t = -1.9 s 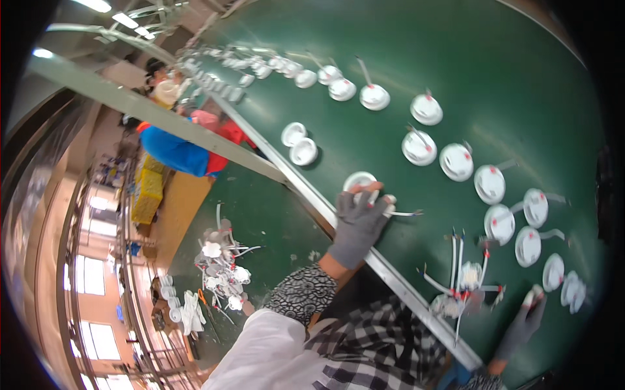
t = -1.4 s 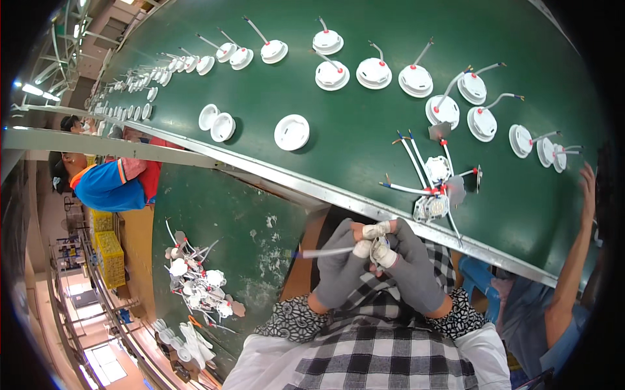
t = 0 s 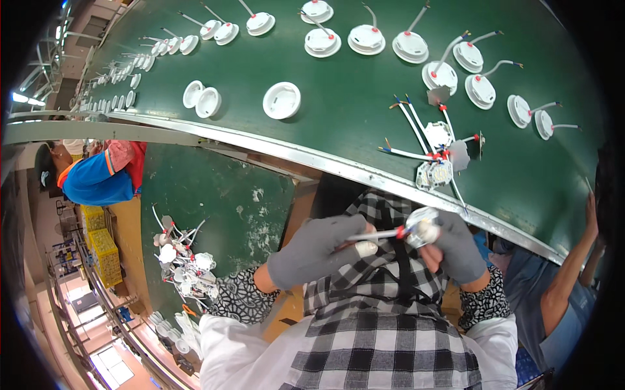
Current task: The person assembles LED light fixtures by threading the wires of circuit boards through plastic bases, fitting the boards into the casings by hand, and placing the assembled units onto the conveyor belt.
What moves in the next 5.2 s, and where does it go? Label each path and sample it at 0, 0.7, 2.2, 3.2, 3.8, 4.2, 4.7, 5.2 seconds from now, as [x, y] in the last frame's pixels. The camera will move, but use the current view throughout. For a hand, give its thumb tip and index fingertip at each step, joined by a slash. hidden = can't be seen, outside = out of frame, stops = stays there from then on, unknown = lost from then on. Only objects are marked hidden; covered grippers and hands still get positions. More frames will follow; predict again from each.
white round plastic casing: [281, 100] [281, 100] [339, 205] [336, 198] [353, 196] [345, 220] [336, 235] [333, 223]
LED board with white wire: [421, 227] [474, 207] [479, 219] [411, 208] [376, 202] [366, 221] [342, 240] [337, 230]
left hand: [369, 249]/[367, 239] [329, 236]/[323, 234] [358, 229]/[328, 179] [346, 199]/[323, 176] [346, 233]/[351, 212] [345, 254]/[337, 193] [332, 264]/[328, 198] [338, 254]/[322, 196]
right hand: [422, 226]/[410, 235] [479, 207]/[465, 207] [467, 234]/[468, 222] [411, 214]/[401, 204] [380, 195]/[385, 217] [369, 219]/[355, 220] [355, 258]/[356, 234] [345, 262]/[351, 208]

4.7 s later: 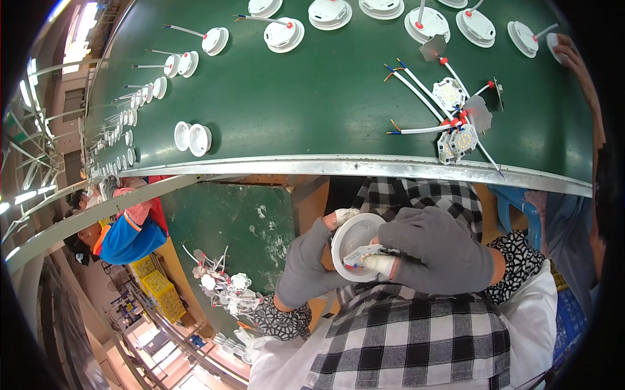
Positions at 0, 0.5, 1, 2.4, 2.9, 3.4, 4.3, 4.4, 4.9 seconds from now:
white round plastic casing: [358, 247] [352, 234] [394, 219] [384, 264] [406, 274] [409, 276] [415, 289] stops
LED board with white wire: [363, 255] [358, 240] hidden [387, 268] hidden hidden hidden hidden hidden
left hand: [365, 273]/[340, 209] [367, 263]/[334, 206] [374, 255]/[369, 230] [370, 276]/[376, 261] [364, 280]/[361, 295] [373, 277]/[369, 302] [386, 299]/[384, 313] [385, 304]/[396, 312] [383, 298]/[391, 312]
right hand: [381, 272]/[377, 244] [373, 274]/[365, 218] [397, 253]/[375, 196] [396, 279]/[364, 242] [411, 305]/[392, 262] [415, 307]/[402, 266] [419, 314]/[402, 288] stops

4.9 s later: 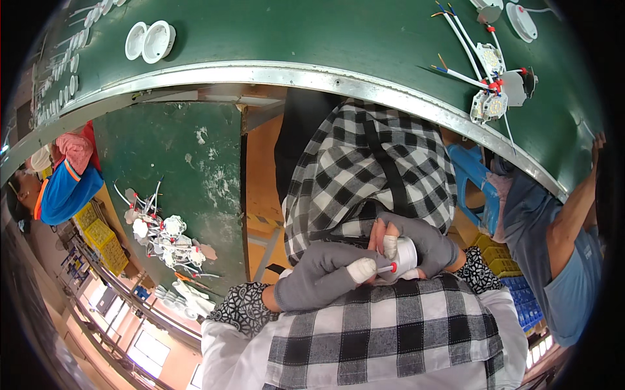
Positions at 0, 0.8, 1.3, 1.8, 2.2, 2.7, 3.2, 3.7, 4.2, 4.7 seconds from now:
white round plastic casing: [402, 256] [377, 192] [355, 212] [351, 211] [342, 204] [334, 187] [330, 186] [336, 191] [334, 172] outside
LED board with white wire: hidden hidden [354, 213] [349, 212] [345, 203] [332, 189] [328, 189] [333, 191] [331, 171] outside
left hand: [368, 266]/[372, 282] [375, 245]/[366, 178] [366, 267]/[355, 166] [376, 261]/[349, 167] [336, 199]/[340, 164] [330, 194]/[325, 151] [357, 218]/[327, 153] [361, 226]/[332, 155] [359, 205]/[330, 142] [318, 18]/outside
right hand: [401, 283]/[385, 254] [362, 195]/[362, 161] [393, 232]/[381, 223] [401, 239]/[379, 231] [379, 199]/[367, 183] [347, 183]/[340, 167] [346, 191]/[328, 165] [335, 192]/[327, 171] [340, 168]/[327, 157] [401, 80]/[394, 76]

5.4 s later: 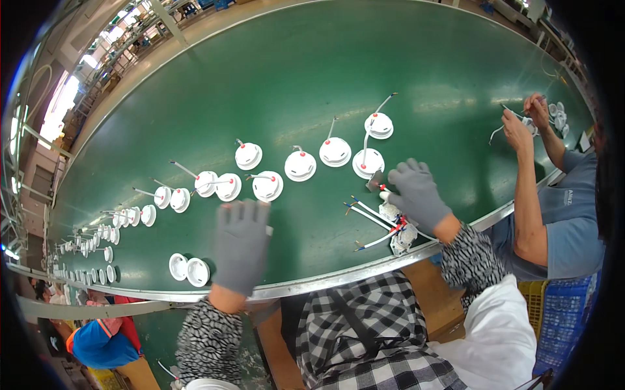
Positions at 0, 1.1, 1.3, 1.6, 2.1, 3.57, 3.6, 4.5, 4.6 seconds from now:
LED board with white wire: [375, 181] [338, 276] [391, 240] [439, 173] [240, 233] [307, 278] [309, 281] [320, 308] [302, 313]
white round plastic casing: [197, 272] [197, 272] [197, 272] [197, 272] [197, 272] [298, 313] [298, 314] [269, 305] [275, 307]
bunch of wired LED boards: [400, 226] [400, 226] [400, 226] [390, 216] [239, 265] stops
left hand: [264, 231]/[263, 207] [321, 310]/[328, 309] [327, 305]/[332, 299] [400, 233]/[399, 222] [225, 296]/[221, 294] [305, 329]/[292, 294] [313, 334]/[295, 294] [285, 304]/[250, 297] [287, 304]/[256, 300]
right hand: [392, 187]/[395, 177] [335, 282]/[336, 281] [388, 241]/[384, 238] [437, 178]/[432, 168] [242, 235]/[241, 225] [298, 287]/[298, 275] [300, 289]/[299, 276] [312, 317]/[312, 302] [299, 323]/[298, 308]

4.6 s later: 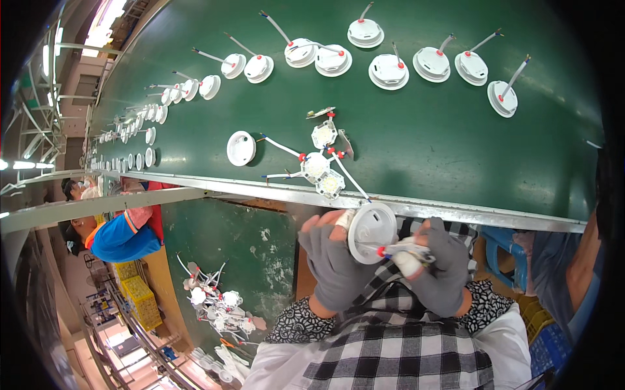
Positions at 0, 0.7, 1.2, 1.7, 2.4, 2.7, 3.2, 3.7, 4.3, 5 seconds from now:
LED board with white wire: [410, 254] [387, 246] [380, 257] [380, 253] hidden hidden hidden [383, 282] [380, 286] [381, 280]
white round plastic casing: [372, 233] [380, 247] [376, 254] [375, 248] [404, 307] [403, 319] [397, 275] [382, 284] [381, 286] [380, 280]
left hand: [379, 231]/[349, 216] [359, 258]/[365, 235] [353, 257]/[366, 248] [351, 264]/[359, 251] [373, 290]/[385, 312] [374, 287]/[362, 322] [387, 309]/[390, 265] [393, 317]/[383, 256] [392, 320]/[383, 260] [396, 314]/[381, 251]
right hand: [396, 264]/[402, 244] [369, 279]/[389, 212] [369, 278]/[389, 218] [398, 283]/[411, 206] [398, 331]/[398, 290] [401, 344]/[398, 305] [380, 298]/[396, 254] [407, 302]/[397, 288] [402, 310]/[397, 299] [407, 294]/[398, 286]

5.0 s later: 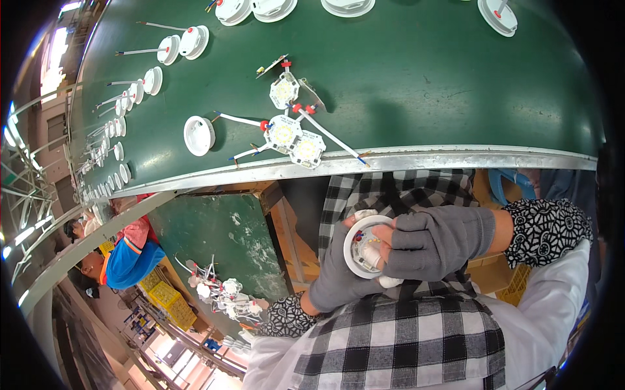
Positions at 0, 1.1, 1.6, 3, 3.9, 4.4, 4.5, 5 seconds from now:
LED board with white wire: [369, 249] [368, 245] [361, 227] [361, 235] [365, 239] [358, 233] [358, 233] [362, 226]
white round plastic casing: [370, 247] [365, 244] [361, 226] [361, 235] [366, 238] [359, 234] [359, 234] [362, 226]
left hand: [396, 282]/[364, 213] [356, 243]/[359, 209] [351, 224]/[349, 198] [389, 264]/[347, 206] [388, 274]/[365, 208] [384, 263]/[355, 202] [384, 264]/[356, 202] [387, 256]/[355, 198]
right hand: [402, 261]/[389, 256] [384, 238]/[372, 222] [381, 222]/[366, 204] [368, 235]/[357, 213] [371, 233]/[351, 214] [373, 240]/[346, 207] [373, 240]/[349, 212] [369, 225]/[356, 202]

